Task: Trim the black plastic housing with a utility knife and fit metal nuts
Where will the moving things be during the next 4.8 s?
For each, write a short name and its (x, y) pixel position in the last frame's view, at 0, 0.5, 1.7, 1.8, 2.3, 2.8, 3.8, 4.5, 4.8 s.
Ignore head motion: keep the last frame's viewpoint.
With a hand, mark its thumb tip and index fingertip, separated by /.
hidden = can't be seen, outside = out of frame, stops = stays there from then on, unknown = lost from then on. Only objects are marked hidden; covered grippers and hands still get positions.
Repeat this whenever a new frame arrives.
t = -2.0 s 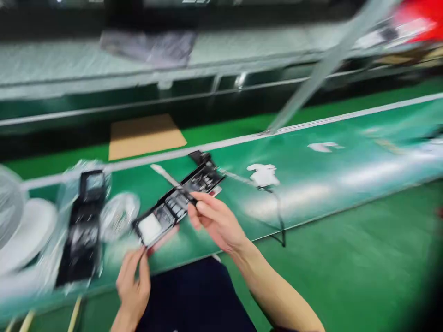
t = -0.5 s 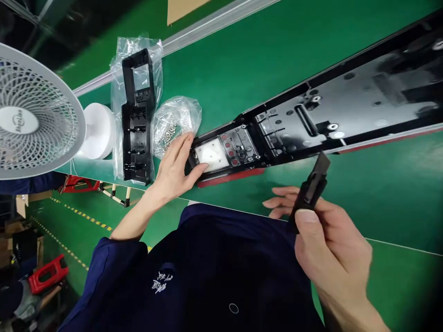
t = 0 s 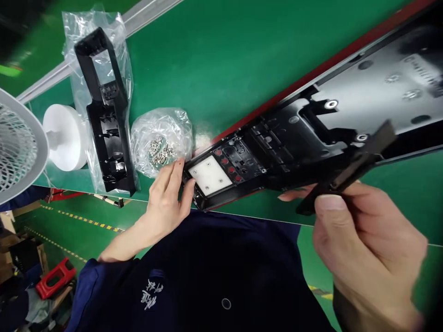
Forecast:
black utility knife: (346, 172) (280, 220) (264, 195) (264, 195) (265, 195) (266, 193) (271, 197) (267, 193) (266, 193)
long black plastic housing: (318, 134) (302, 154) (275, 146) (274, 146) (274, 144) (279, 143) (277, 143) (273, 141) (271, 141)
red fixture board with white blocks: (298, 90) (282, 116) (281, 112) stops
left hand: (191, 179)/(187, 155) (230, 164)/(240, 138) (235, 160)/(242, 150) (235, 159)/(241, 151) (219, 166)/(263, 163) (227, 169)/(269, 163) (229, 170)/(269, 166) (226, 169)/(267, 164) (224, 170)/(265, 163)
right hand: (317, 195)/(302, 181) (279, 232)/(275, 202) (266, 208)/(264, 173) (266, 207)/(264, 172) (268, 205)/(266, 172) (265, 205)/(264, 172) (272, 210)/(270, 175) (271, 205)/(265, 170) (273, 205)/(265, 169)

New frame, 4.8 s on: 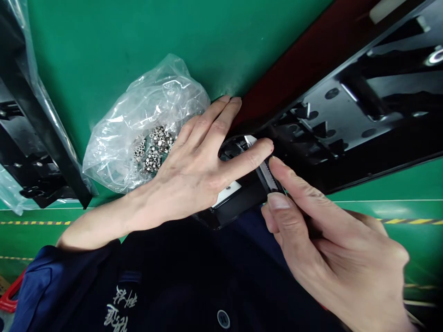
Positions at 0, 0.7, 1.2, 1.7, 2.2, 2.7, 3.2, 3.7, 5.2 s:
long black plastic housing: (353, 106) (349, 102) (352, 100) (352, 98) (353, 98) (351, 98) (351, 99) (347, 99) (347, 101)
left hand: (211, 155)/(267, 142) (213, 151)/(268, 142) (212, 153)/(269, 139) (206, 156)/(279, 142) (218, 155)/(268, 139) (235, 160)/(269, 139) (230, 155)/(266, 138) (234, 157)/(269, 140) (212, 153)/(269, 141)
right hand: (274, 196)/(276, 154) (276, 191)/(269, 156) (275, 195)/(277, 153) (274, 196)/(283, 154) (271, 193)/(270, 150) (274, 195)/(282, 151) (274, 191)/(275, 149) (270, 190)/(269, 146) (286, 199)/(268, 157)

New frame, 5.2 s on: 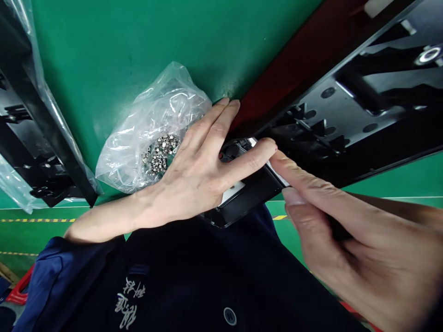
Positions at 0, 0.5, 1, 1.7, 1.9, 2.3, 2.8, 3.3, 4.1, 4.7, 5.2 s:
black utility knife: (282, 182) (285, 180) (287, 178) (275, 183) (268, 185) (269, 184) (294, 195) (295, 239) (262, 202) (257, 203) (256, 202)
long black plastic housing: (350, 101) (347, 100) (347, 99) (341, 106) (337, 103) (344, 103) (365, 97) hidden (380, 67) (357, 76) (358, 78)
red fixture board with white blocks: (305, 60) (305, 60) (305, 60) (305, 60) (305, 60) (305, 60) (305, 60) (258, 33) (246, 153) stops
left hand: (215, 153)/(272, 141) (218, 152)/(272, 136) (219, 154)/(271, 138) (231, 159)/(267, 144) (230, 160)/(264, 147) (229, 163)/(267, 152) (217, 169)/(242, 147) (244, 192)/(230, 149) (233, 178)/(249, 136) (252, 230)/(249, 177) (255, 225)/(250, 173)

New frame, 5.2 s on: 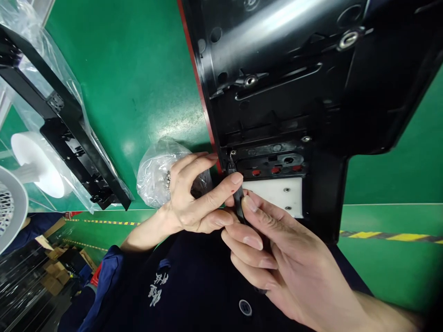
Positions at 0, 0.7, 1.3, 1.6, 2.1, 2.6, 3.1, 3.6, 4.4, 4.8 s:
black utility knife: (239, 203) (247, 202) (249, 205) (248, 201) (252, 200) (252, 200) (251, 199) (251, 198) (285, 234) (289, 220)
long black plastic housing: (298, 83) (298, 79) (298, 82) (296, 82) (298, 84) (299, 83) (301, 84) (299, 88) (300, 95) (301, 93)
left hand: (230, 223)/(236, 177) (246, 215)/(242, 174) (235, 184)/(253, 158) (244, 198)/(255, 164) (251, 212)/(258, 165) (251, 213)/(250, 169) (249, 214)/(248, 169) (248, 206)/(244, 173) (241, 197)/(248, 174) (239, 198)/(251, 173)
right hand: (236, 192)/(230, 209) (247, 190)/(241, 215) (249, 191)/(245, 218) (241, 195)/(241, 214) (243, 197)/(242, 215) unknown

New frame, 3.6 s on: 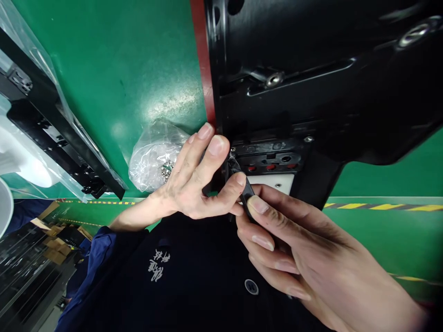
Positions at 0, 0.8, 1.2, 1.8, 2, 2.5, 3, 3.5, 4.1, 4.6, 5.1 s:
black utility knife: (248, 196) (278, 234) (283, 219) (269, 205) (269, 204) (266, 202) (255, 196) (247, 195) (243, 196) (239, 198) (238, 195)
long black plastic housing: (322, 78) (320, 87) (322, 84) (315, 86) (317, 85) (317, 85) (317, 86) (310, 91) (309, 90) (307, 92) (307, 93)
left hand: (244, 204)/(244, 172) (238, 194)/(247, 172) (236, 196)/(251, 171) (236, 201)/(249, 172) (236, 199)/(247, 169) (234, 195)/(251, 173) (234, 200)/(250, 173) (233, 195)/(243, 170) (231, 189)/(244, 170) (224, 202)/(240, 171) (228, 207)/(236, 168)
right hand: (243, 195)/(233, 207) (245, 196)/(249, 212) (248, 191)/(252, 201) (277, 194)/(274, 218) (270, 189)/(265, 208) (250, 189)/(253, 203) (245, 192)/(250, 204) (246, 190)/(249, 201) unknown

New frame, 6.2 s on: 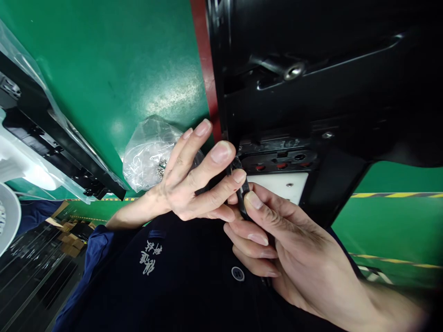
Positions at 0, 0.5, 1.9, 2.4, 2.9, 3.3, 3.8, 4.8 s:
black utility knife: (244, 198) (244, 198) hidden hidden hidden hidden hidden (295, 199)
long black plastic housing: (322, 78) (322, 80) (323, 92) (193, 123) (176, 106) hidden hidden (388, 44)
left hand: (230, 216)/(240, 178) (235, 214)/(241, 178) (236, 208)/(248, 201) (199, 191)/(188, 184) (195, 191)/(152, 166) (205, 222)/(154, 237) (233, 207)/(229, 186) (253, 215)/(267, 183)

